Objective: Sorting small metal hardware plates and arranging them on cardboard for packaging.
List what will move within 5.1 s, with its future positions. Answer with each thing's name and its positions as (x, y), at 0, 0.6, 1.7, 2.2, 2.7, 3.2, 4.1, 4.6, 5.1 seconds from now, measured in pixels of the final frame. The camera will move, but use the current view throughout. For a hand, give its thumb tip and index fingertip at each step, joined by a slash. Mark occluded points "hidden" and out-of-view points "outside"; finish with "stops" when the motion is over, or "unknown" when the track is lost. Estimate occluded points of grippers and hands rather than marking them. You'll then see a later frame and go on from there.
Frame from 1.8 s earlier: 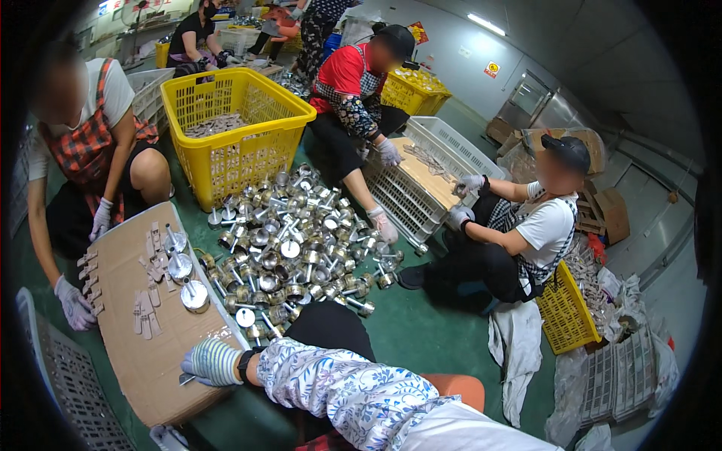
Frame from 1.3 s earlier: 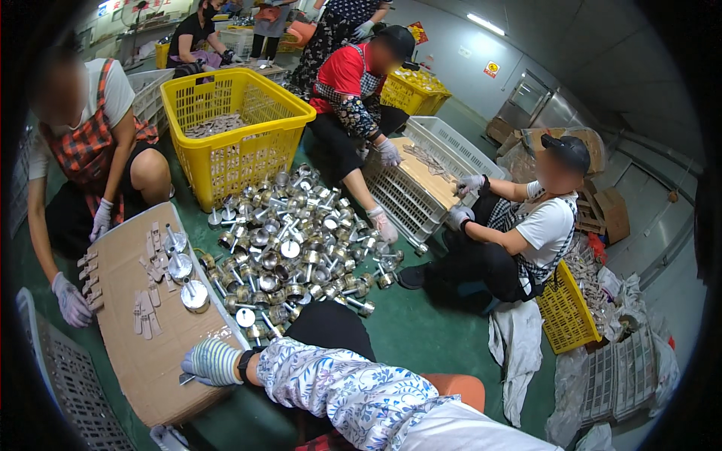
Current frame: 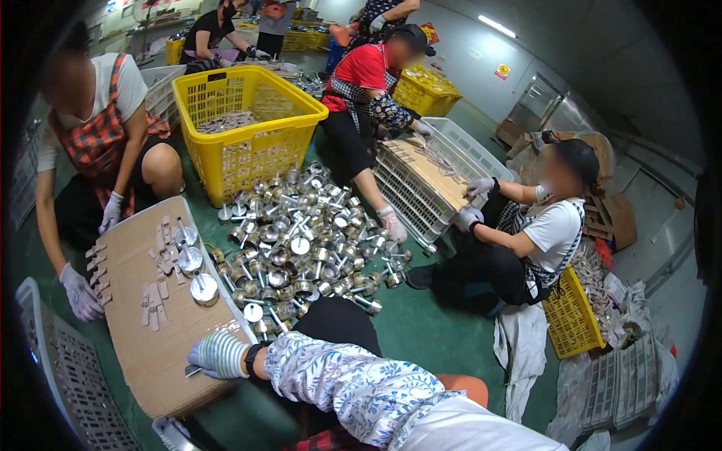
roll of clear tape: (174, 434) (181, 424) (177, 417) (178, 417) (179, 418) (183, 431) (206, 432) (202, 430) (186, 426)
small metal cutter blade: (193, 370) (204, 361) (203, 361) (203, 361) (203, 361) (202, 365) (215, 354) (215, 352) (204, 360)
left hand: (168, 407)/(171, 404) (177, 410)/(173, 404) (193, 414)/(186, 409) (202, 417)/(194, 416) (195, 416)/(186, 408) (174, 402)/(174, 401) (177, 403)/(182, 405) (177, 401)/(182, 405) (198, 424)/(185, 408)

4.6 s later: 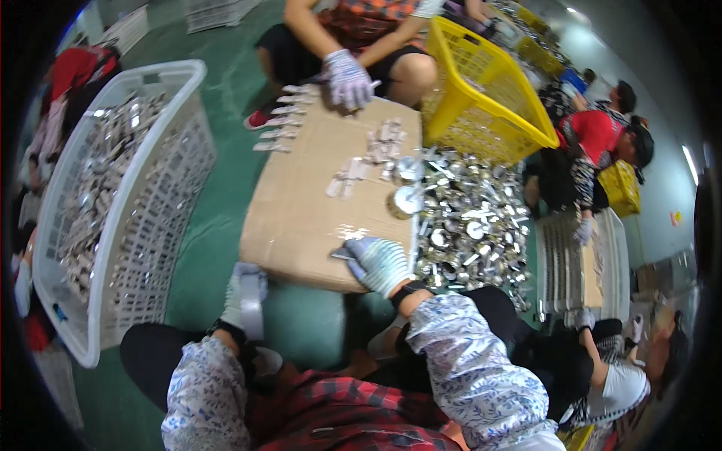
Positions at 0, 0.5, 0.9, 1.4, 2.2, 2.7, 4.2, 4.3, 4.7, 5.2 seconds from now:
roll of clear tape: (252, 304) (245, 293) (244, 276) (246, 282) (243, 285) (252, 302) hidden (246, 284) hidden hidden
small metal cutter blade: (342, 254) (328, 254) (327, 251) (324, 251) (328, 252) (344, 252) hidden hidden (324, 249) (324, 249)
left hand: (252, 264)/(253, 270) (260, 299)/(260, 277) (261, 302)/(257, 274) (261, 303)/(261, 283) (260, 302)/(262, 277) (266, 267)/(267, 275) (256, 282)/(258, 275) (259, 297)/(258, 277) (266, 302)/(259, 281) (260, 302)/(257, 275)
right hand: (352, 261)/(353, 249) (343, 260)/(348, 251) (338, 257)/(343, 252) (336, 259)/(341, 252) (340, 259)/(345, 253) (362, 261)/(358, 253) (343, 262)/(345, 253) (339, 262)/(341, 253) stops

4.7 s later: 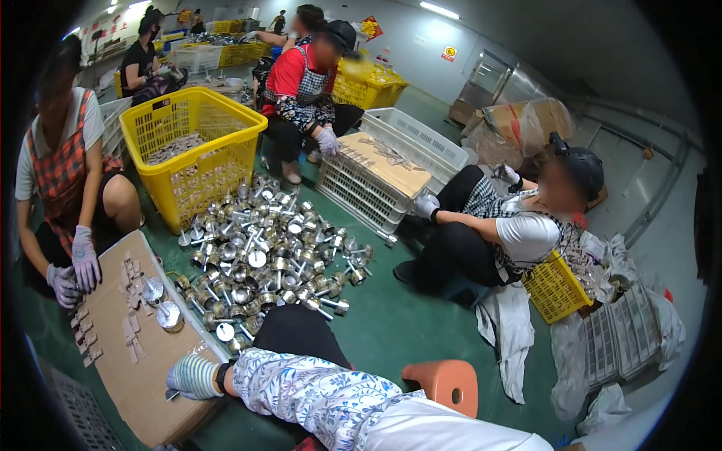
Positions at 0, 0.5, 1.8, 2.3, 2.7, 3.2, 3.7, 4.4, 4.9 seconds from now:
left hand: outside/(176, 449) outside/(173, 446) outside/(176, 450) outside/(177, 450) (160, 446)/(167, 446) (169, 448)/(172, 450) outside/(174, 446) stops

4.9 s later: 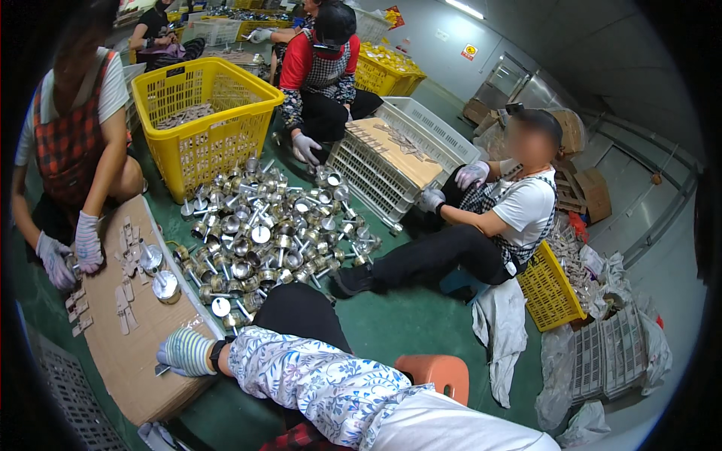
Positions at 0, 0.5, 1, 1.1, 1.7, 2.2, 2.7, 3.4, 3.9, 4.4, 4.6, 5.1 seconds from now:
roll of clear tape: (159, 436) (160, 438) (159, 438) (159, 439) (160, 442) (166, 445) stops

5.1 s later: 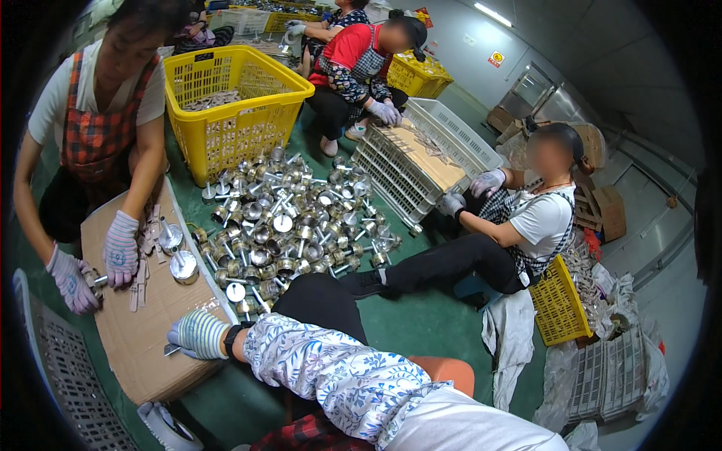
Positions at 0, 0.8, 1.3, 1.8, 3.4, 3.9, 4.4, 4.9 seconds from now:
roll of clear tape: (169, 427) (170, 427) (170, 428) (169, 429) (183, 426) (184, 435) (165, 437) (170, 439)
small metal cutter blade: (173, 350) (173, 350) (172, 349) (172, 348) (183, 342) (182, 339) stops
left hand: (175, 420)/(160, 403) (177, 421)/(161, 404) (177, 421)/(161, 404) (177, 419)/(162, 406) (154, 400)/(159, 404) (154, 404)/(158, 402) (153, 409)/(145, 401) (169, 414)/(164, 409)

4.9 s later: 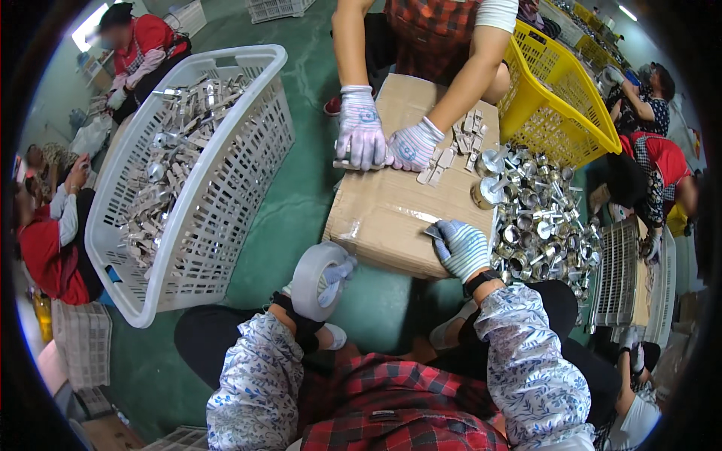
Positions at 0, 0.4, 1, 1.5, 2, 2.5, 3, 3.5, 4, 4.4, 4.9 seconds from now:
roll of clear tape: (319, 281) (314, 275) (318, 286) (320, 290) (311, 283) (313, 280) (320, 288) (324, 291) (325, 298) (326, 300) (330, 275)
small metal cutter blade: (432, 231) (432, 230) (432, 230) (427, 230) (419, 228) (421, 229) (422, 230) (430, 230) (430, 230) (430, 231) (416, 243)
left hand: (352, 267)/(347, 259) (343, 257)/(345, 252) (343, 266)/(342, 268) (343, 271)/(342, 276) (330, 268)/(329, 265) (330, 266)/(330, 265) (337, 286)/(339, 278) (346, 271)/(344, 280) (342, 281)/(343, 275) (337, 282)/(343, 280) (352, 252)/(349, 244)
right hand: (438, 238)/(440, 228) (438, 237)/(440, 227) (438, 238)/(440, 227) (434, 239)/(437, 227) (425, 239)/(427, 229) (429, 238)/(435, 232) (431, 241)/(432, 229) (436, 239)/(438, 228) (437, 239)/(439, 228) (436, 240)/(439, 227) (418, 247)/(419, 235)

